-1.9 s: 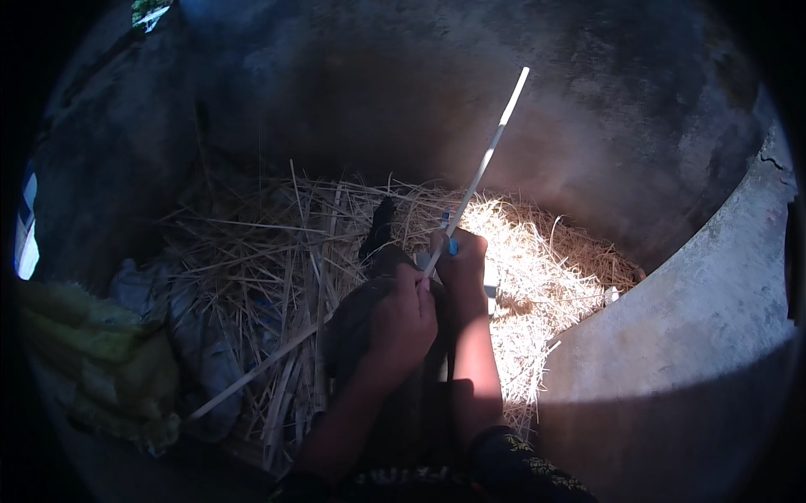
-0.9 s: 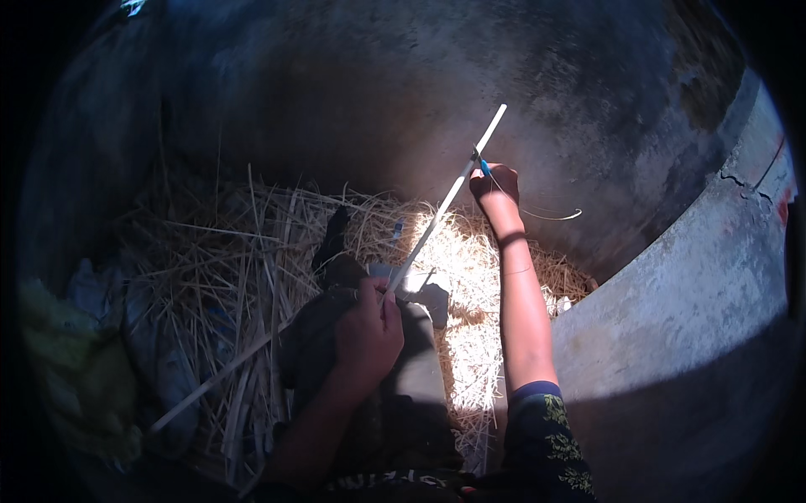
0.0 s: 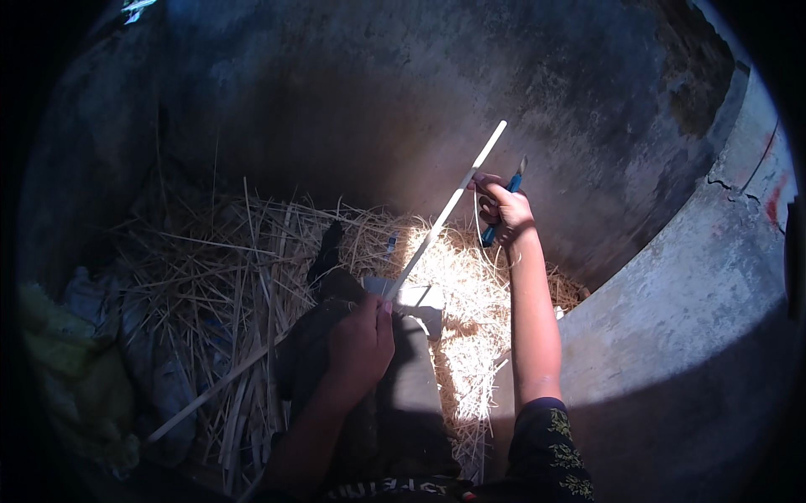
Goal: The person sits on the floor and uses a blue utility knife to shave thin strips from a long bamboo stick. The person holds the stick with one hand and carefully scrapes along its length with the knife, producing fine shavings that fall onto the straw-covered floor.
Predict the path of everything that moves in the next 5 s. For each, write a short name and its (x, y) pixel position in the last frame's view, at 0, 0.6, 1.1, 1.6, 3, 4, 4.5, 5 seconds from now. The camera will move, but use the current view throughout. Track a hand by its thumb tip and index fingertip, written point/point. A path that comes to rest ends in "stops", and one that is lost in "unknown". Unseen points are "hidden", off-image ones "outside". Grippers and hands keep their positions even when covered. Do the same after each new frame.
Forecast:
long thin bamboo stick: (401, 280) (391, 277) (402, 288) (412, 293) (415, 294) (428, 301) (417, 298) (411, 288)
blue utility knife: (506, 199) (520, 183) (502, 182) (581, 166) (522, 195) (565, 177) (522, 205) (566, 191)
left hand: (387, 306)/(384, 307) (381, 301)/(379, 305) (391, 313)/(385, 315) (395, 321)/(390, 323) (392, 321)/(389, 322) (402, 325)/(392, 336) (400, 322)/(392, 333) (390, 317)/(383, 325)
right hand: (484, 178)/(477, 175) (509, 178)/(509, 178) (495, 179)/(494, 184) (565, 166)/(567, 174) (518, 200)/(519, 201) (553, 183)/(555, 186) (524, 209)/(526, 209) (556, 191)/(555, 198)

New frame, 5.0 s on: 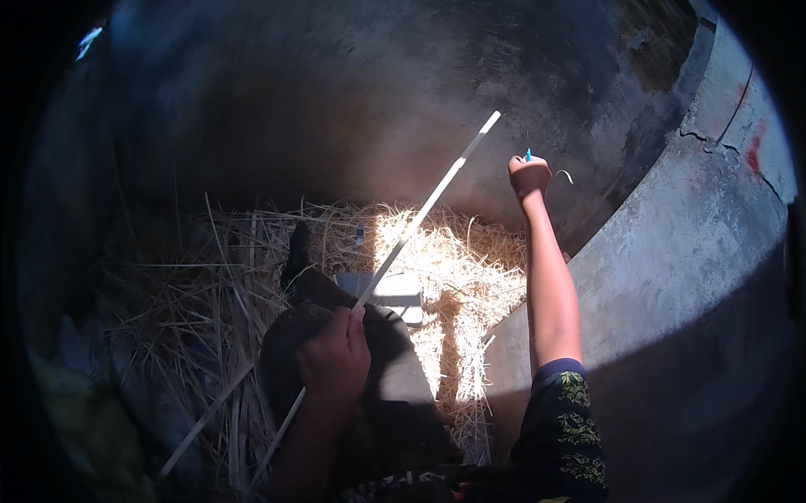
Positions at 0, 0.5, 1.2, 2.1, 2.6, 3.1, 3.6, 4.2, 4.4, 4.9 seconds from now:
long thin bamboo stick: (374, 282) (377, 293) (370, 299) (418, 314) (418, 322) (426, 308) (424, 259) (406, 258) (409, 255) (430, 265)
blue utility knife: (528, 157) (487, 173) (420, 260) (477, 253) (452, 298) (424, 351) (384, 380) (379, 379) (391, 339) (392, 383)
left hand: (357, 315)/(353, 325) (361, 318)/(353, 332) (365, 319)/(359, 325) (313, 415)/(287, 395) (330, 428)/(321, 425) (355, 415)/(354, 414) (365, 409)/(366, 417) (359, 405)/(364, 411) (365, 406)/(368, 413) (374, 409)/(374, 417)
right hand: (517, 159)/(517, 165) (481, 175)/(485, 175) (414, 255)/(420, 264) (479, 211)/(465, 235) (470, 264)/(447, 286) (403, 341)/(406, 351) (362, 369)/(373, 376) (366, 341)/(370, 359) (384, 314)/(385, 327) (375, 353)/(383, 365)

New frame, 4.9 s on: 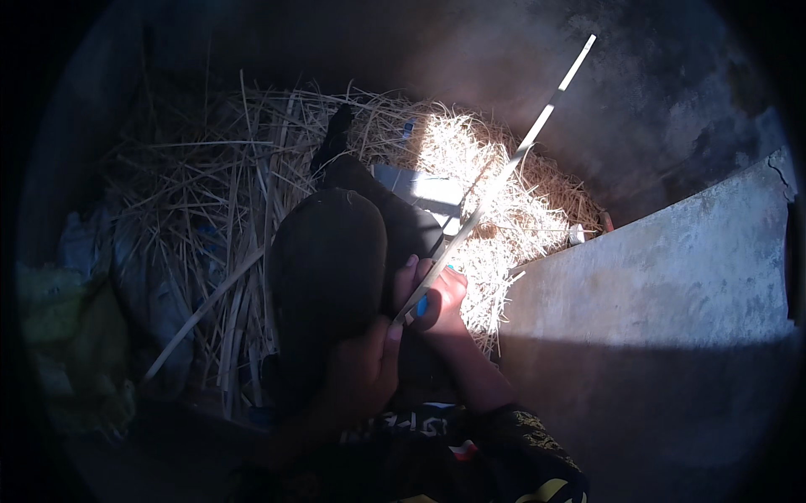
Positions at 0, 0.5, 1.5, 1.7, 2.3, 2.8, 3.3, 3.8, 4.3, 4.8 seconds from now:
long thin bamboo stick: (504, 176) (510, 197) (541, 211) (558, 212) (575, 188) (515, 159) (501, 174) (534, 182) (512, 182) (528, 192)
blue utility knife: (423, 303) (515, 202) (551, 210) (613, 148) (652, 179) (411, 305) (493, 191) (553, 203) (503, 212) (593, 123)
left hand: (398, 332)/(394, 340) (409, 340)/(397, 350) (413, 349)/(405, 358) (413, 359)/(402, 368) (403, 361)/(401, 374) (387, 339)/(386, 349) (392, 341)/(386, 343) (394, 347)/(392, 353) (402, 353)/(393, 354) (398, 358)/(391, 356)
right hand: (411, 264)/(418, 280) (500, 188)/(497, 201) (546, 180)/(557, 196) (607, 151)/(609, 153) (630, 151)/(632, 179) (415, 288)/(420, 283) (497, 197)/(496, 197) (541, 189)/(540, 202) (505, 206)/(511, 208) (585, 130)/(589, 137)

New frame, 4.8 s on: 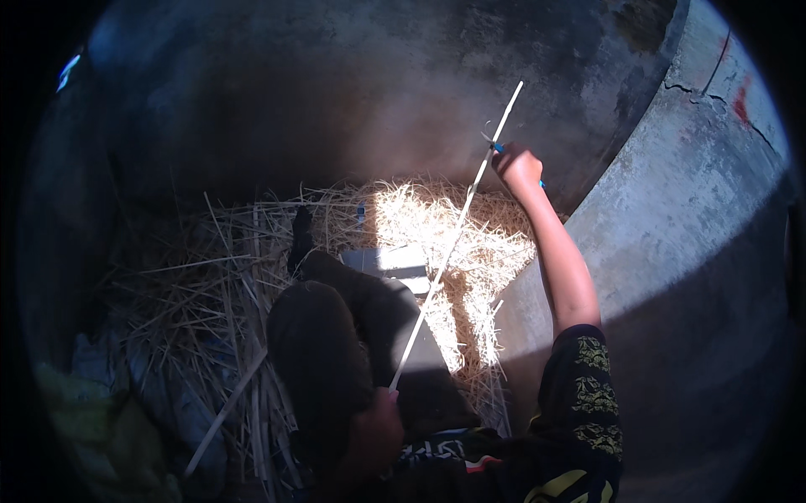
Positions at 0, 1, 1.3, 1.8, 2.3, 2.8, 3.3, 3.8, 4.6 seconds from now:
long thin bamboo stick: (457, 233) (482, 245) (506, 255) (420, 232) (405, 252) (351, 248) (395, 239) (375, 237) (410, 223)
blue utility knife: (500, 148) (521, 163) (571, 159) (458, 325) (390, 382) (363, 361) (393, 317) (382, 312) (409, 270)
left hand: (398, 400)/(392, 401) (407, 413)/(401, 414) (409, 414)/(403, 417) (369, 406)/(383, 420) (375, 407)/(379, 415) (355, 407)/(363, 424) (372, 413)/(379, 426) (370, 408)/(371, 424) (379, 417)/(382, 424)
right hand: (495, 158)/(502, 161) (525, 175)/(529, 177) (565, 162)/(567, 170) (431, 319)/(444, 332) (372, 360)/(382, 361) (348, 335)/(355, 336) (378, 301)/(382, 309) (368, 299)/(372, 299) (389, 261)/(395, 261)

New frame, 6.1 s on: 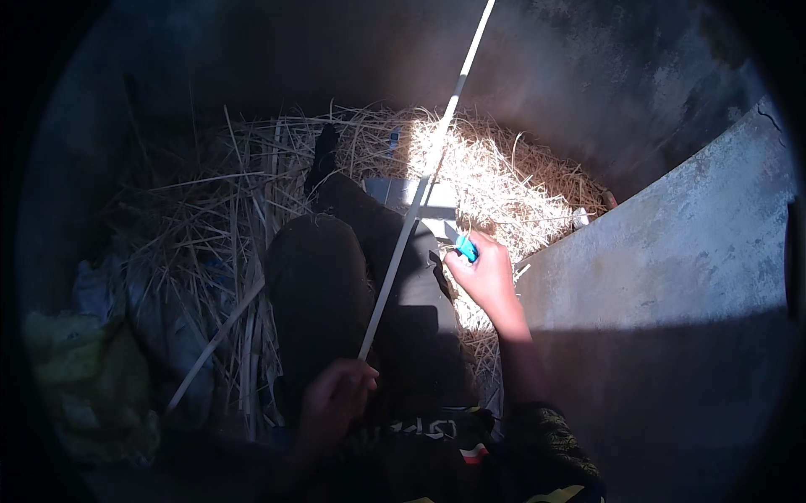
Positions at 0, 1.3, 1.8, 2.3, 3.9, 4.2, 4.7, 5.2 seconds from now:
long thin bamboo stick: (431, 163) (415, 216) (407, 230) (403, 237) (406, 233) (407, 234) (407, 234) (425, 230)
blue utility knife: (467, 249) (408, 365) (404, 393) (399, 392) (412, 389) (414, 388) (420, 364) (407, 353)
left hand: (359, 373)/(367, 363) (370, 372)/(371, 350) (390, 390)/(390, 376) (381, 386)/(386, 380) (380, 378)/(390, 373) (374, 376)/(390, 373) (365, 373)/(375, 382) (373, 374)/(363, 362)
right hand: (455, 254)/(467, 252) (415, 377)/(405, 364) (402, 406)/(405, 395) (401, 404)/(405, 394) (423, 403)/(417, 391) (425, 402)/(417, 390) (426, 373)/(427, 371) (389, 345)/(410, 348)

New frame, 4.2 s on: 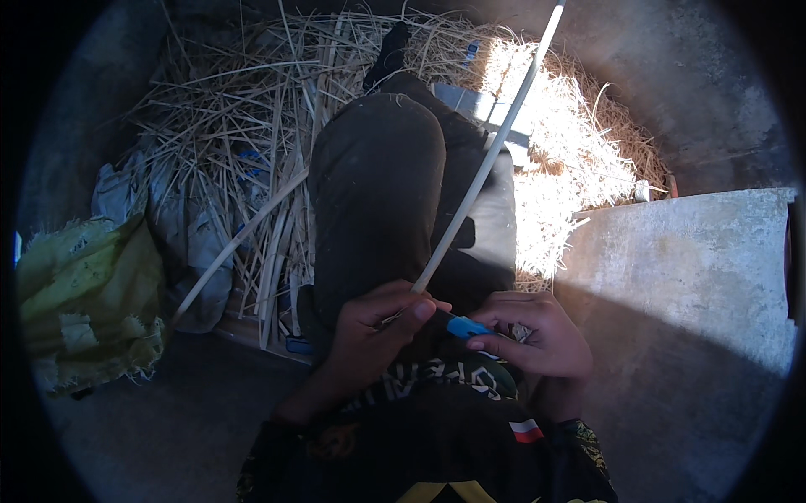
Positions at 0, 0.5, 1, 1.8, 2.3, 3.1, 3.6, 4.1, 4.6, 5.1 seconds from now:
long thin bamboo stick: (499, 142) (498, 143) (516, 144) (517, 111) (528, 113) (520, 114) (512, 127) (515, 116) (510, 133) (509, 111)
blue utility knife: (467, 328) (480, 301) (462, 282) (462, 249) (490, 210) (508, 175) (477, 237) (527, 133) (507, 173) (536, 79)
left hand: (427, 307)/(444, 305) (417, 301)/(424, 314) (422, 302)/(412, 285) (425, 296)/(421, 285) (425, 305)/(424, 292) (426, 304)/(424, 290) (420, 302)/(421, 291) (422, 301)/(425, 290) (423, 301)/(425, 286) (417, 303)/(419, 285)
right hand: (476, 347)/(471, 331) (486, 314)/(486, 310) (442, 270)/(466, 278) (460, 221)/(465, 207) (475, 198)/(481, 195) (497, 165)/(498, 175) (455, 224)/(462, 213) (513, 131)/(514, 132) (497, 168)/(494, 157) (528, 88)/(535, 84)

